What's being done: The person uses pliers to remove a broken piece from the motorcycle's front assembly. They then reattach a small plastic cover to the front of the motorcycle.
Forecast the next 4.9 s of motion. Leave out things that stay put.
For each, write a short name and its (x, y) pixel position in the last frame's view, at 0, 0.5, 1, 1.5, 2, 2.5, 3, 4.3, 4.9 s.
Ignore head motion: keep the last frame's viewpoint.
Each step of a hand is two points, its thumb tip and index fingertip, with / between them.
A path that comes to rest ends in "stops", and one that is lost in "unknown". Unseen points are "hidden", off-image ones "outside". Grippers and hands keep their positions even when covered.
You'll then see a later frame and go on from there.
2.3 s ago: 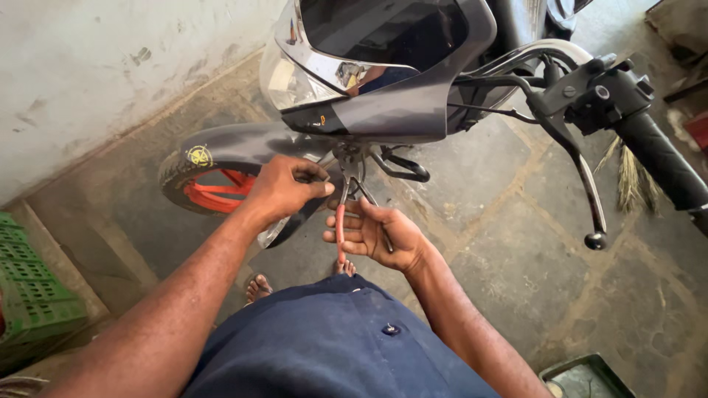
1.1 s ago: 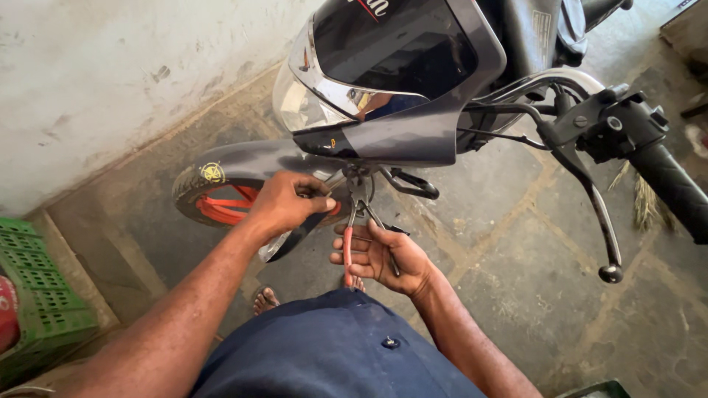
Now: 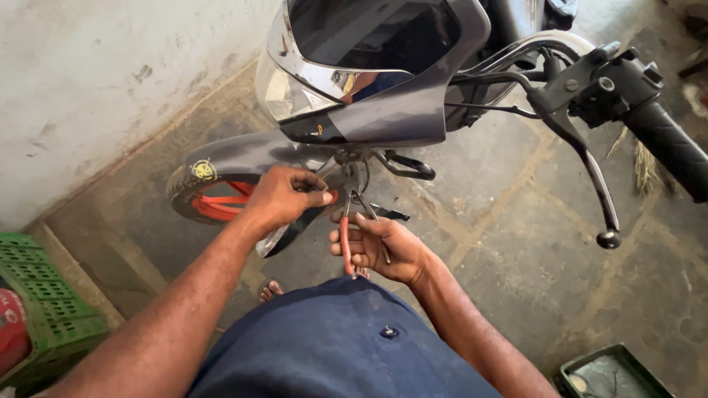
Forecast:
red-handled pliers: (353, 207) (356, 208) (356, 211) (366, 205) (358, 196) (360, 189) (357, 191) (386, 195) (385, 196)
black and clear plastic cover: (282, 237) (280, 240) (278, 241) (281, 242) (276, 251) (263, 252) (244, 252) (229, 258) (232, 260)
left hand: (329, 199)/(323, 193) (326, 201)/(320, 191) (322, 203)/(317, 193) (325, 205)/(320, 198) (318, 209)/(312, 199) (311, 215)/(307, 202) (297, 220)/(295, 206) (284, 226)/(284, 216) (283, 227)/(283, 214)
right hand: (362, 216)/(339, 221) (371, 207)/(342, 220) (364, 203)/(347, 219) (362, 210)/(368, 228) (371, 191)/(338, 201) (372, 191)/(342, 191) (365, 191)/(341, 190) (382, 197)/(372, 207) (380, 199)/(373, 214)

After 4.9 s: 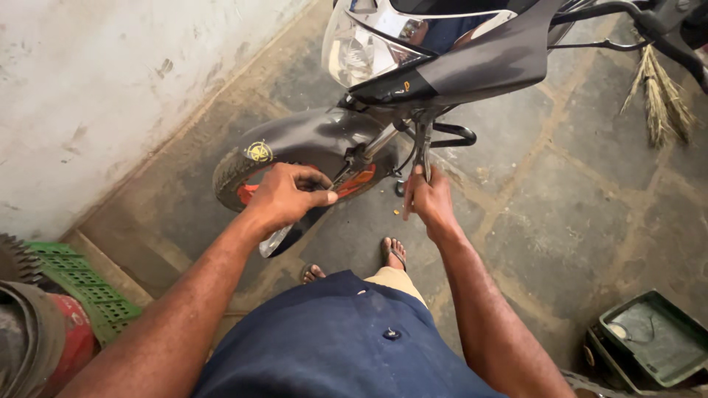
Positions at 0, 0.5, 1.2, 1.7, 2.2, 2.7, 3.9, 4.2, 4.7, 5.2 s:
red-handled pliers: (423, 161) (428, 157) (408, 156) (401, 154) (393, 164) (394, 154) (360, 159) (373, 151) (376, 159) (389, 172)
black and clear plastic cover: (284, 237) (285, 233) (297, 199) (312, 190) (331, 185) (324, 156) (321, 142) stops
left hand: (332, 199)/(327, 187) (336, 199)/(332, 187) (355, 172)/(354, 161) (369, 159)/(366, 150) (382, 143)/(375, 130) (388, 126)/(385, 110) (391, 124)/(392, 108) (391, 127)/(394, 110) stops
right hand: (418, 165)/(411, 181) (423, 159)/(424, 167) (400, 165)/(408, 168) (400, 165)/(391, 186) (404, 158)/(369, 170) (411, 149)/(373, 152) (369, 160)/(343, 160) (383, 146)/(350, 145) (385, 152)/(360, 158) (380, 175)/(369, 184)

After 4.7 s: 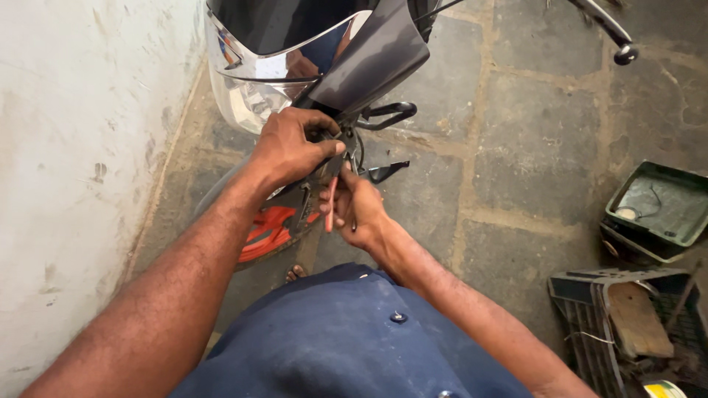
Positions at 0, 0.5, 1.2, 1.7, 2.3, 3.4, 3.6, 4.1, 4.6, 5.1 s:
red-handled pliers: (342, 175) (360, 178) (358, 170) (364, 163) (367, 159) (370, 157) stops
right hand: (346, 163)/(327, 181) (353, 187)/(347, 197) (352, 177)/(353, 195) (364, 174)/(371, 178) (372, 174)/(382, 170) (384, 184)/(392, 175) (382, 182)/(388, 176) (379, 176)/(391, 176) (366, 178)/(370, 185) (380, 173)/(390, 185)

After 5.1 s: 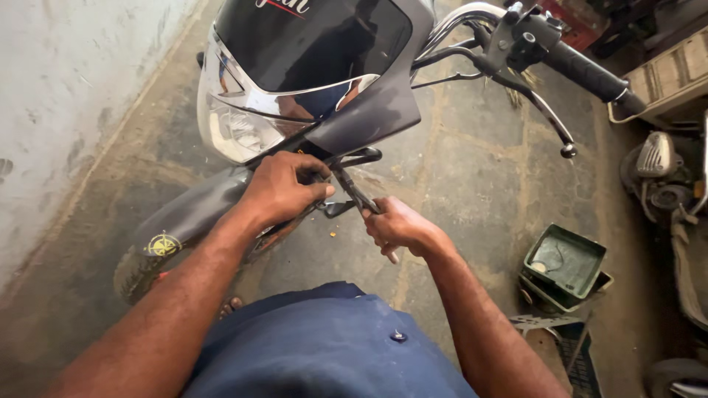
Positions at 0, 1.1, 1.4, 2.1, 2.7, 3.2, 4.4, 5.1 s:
red-handled pliers: (358, 198) (341, 197) (344, 199) (349, 211) (361, 200) (364, 200) (363, 193) (364, 210)
black and clear plastic cover: (269, 234) (272, 234) (274, 234) (278, 229) (274, 233) (274, 237) (266, 248) (258, 244)
left hand: (329, 191)/(325, 172) (332, 192)/(329, 174) (332, 193)/(330, 176) (337, 196)/(334, 180) (332, 196)/(329, 179) (331, 200)/(326, 182) (327, 216)/(325, 197) (319, 219)/(320, 199)
right hand: (363, 214)/(370, 226) (347, 206)/(319, 203) (350, 212)/(321, 209) (360, 213)/(331, 209) (375, 207)/(349, 202) (368, 199)/(353, 203) (359, 204)/(375, 222) (361, 220)/(358, 239)

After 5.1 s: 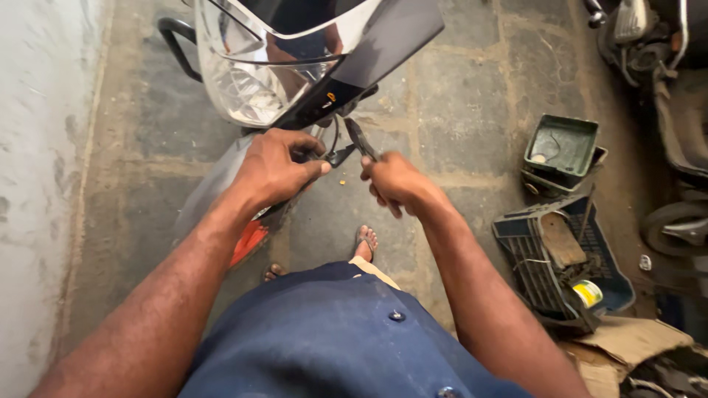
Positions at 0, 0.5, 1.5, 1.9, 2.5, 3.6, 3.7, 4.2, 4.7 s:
red-handled pliers: (365, 149) (366, 136) (379, 152) (390, 136) (373, 149) (363, 138) (361, 137) (358, 139) (370, 126)
black and clear plastic cover: (270, 211) (269, 213) (287, 203) (300, 204) (309, 202) (298, 219) (300, 219) (299, 221) (295, 222)
left hand: (324, 169)/(318, 149) (323, 172)/(317, 152) (342, 165)/(337, 150) (349, 160)/(340, 143) (354, 153)/(343, 139) (334, 164)/(321, 147) (334, 166)/(324, 151) (335, 167)/(321, 150) (330, 169)/(318, 153)
right hand: (364, 161)/(366, 181) (362, 150)/(381, 172) (381, 161)/(377, 173) (393, 160)/(398, 121) (372, 152)/(367, 167) (364, 141)/(378, 160) (361, 140)/(375, 159) (356, 141)/(362, 159) (372, 142)/(378, 148)

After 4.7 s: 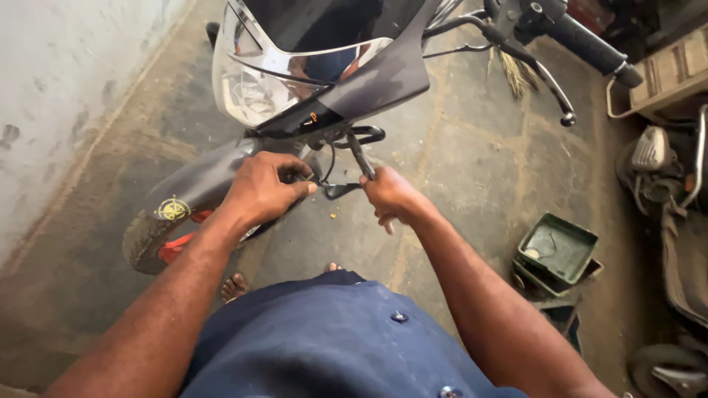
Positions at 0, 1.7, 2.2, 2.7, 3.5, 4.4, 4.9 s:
red-handled pliers: (364, 164) (454, 128) hidden hidden hidden hidden hidden
black and clear plastic cover: (259, 230) (247, 200) (285, 234) (320, 245) (290, 254) (253, 243) (236, 240)
left hand: (311, 190)/(305, 172) (310, 185)/(310, 167) (335, 199)/(327, 184) (352, 191)/(340, 180) (348, 212)/(345, 198) (308, 189)/(299, 179) (295, 189)/(286, 179)
right hand: (361, 179)/(366, 187) (479, 130)/(440, 149) outside outside (335, 188)/(315, 186) (328, 152)/(344, 130) (333, 151)/(345, 134)

